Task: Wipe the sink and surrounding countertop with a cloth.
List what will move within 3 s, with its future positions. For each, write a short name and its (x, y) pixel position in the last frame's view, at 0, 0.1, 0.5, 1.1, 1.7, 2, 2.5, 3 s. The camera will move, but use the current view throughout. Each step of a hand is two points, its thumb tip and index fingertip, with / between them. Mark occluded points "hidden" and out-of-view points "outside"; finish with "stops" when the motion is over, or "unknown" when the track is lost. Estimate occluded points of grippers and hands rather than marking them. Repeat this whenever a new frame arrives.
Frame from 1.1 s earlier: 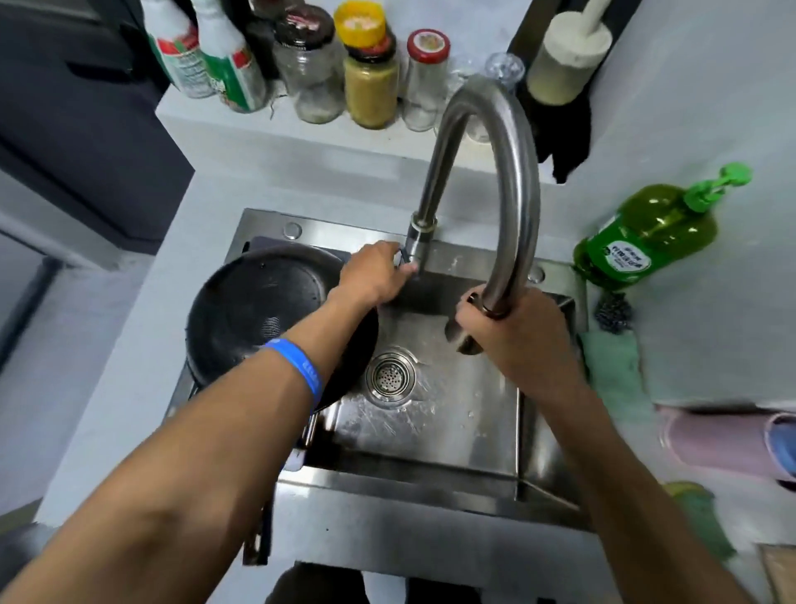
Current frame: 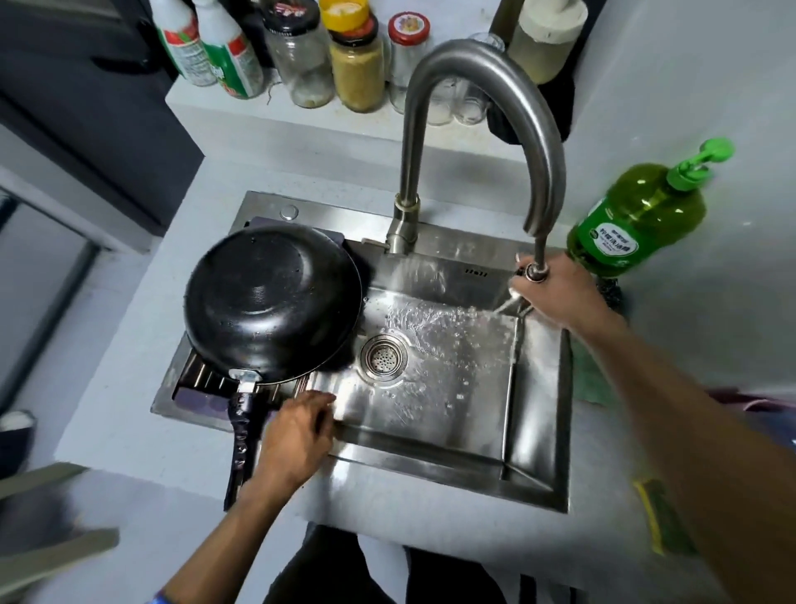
pull-out faucet spray head: (527, 288) (531, 293) (496, 357) (418, 352) (401, 343) (404, 284) (396, 286) (377, 287)
curved steel faucet spout: (504, 81) (504, 81) (504, 81) (504, 81) (504, 81) (456, 99) (451, 111) (451, 109)
left hand: (327, 422)/(333, 404) (321, 431)/(325, 412) (260, 455)/(263, 420) (239, 431)/(216, 398) (236, 409)/(220, 377) (303, 330)/(300, 305) (369, 237)/(364, 226) (399, 226)/(394, 231)
right hand: (511, 282)/(516, 290) (514, 290)/(523, 299) (478, 351)/(488, 370) (405, 346)/(404, 355) (386, 352)/(395, 350) (383, 290)/(401, 294) (375, 291)/(399, 296) (357, 292)/(381, 298)

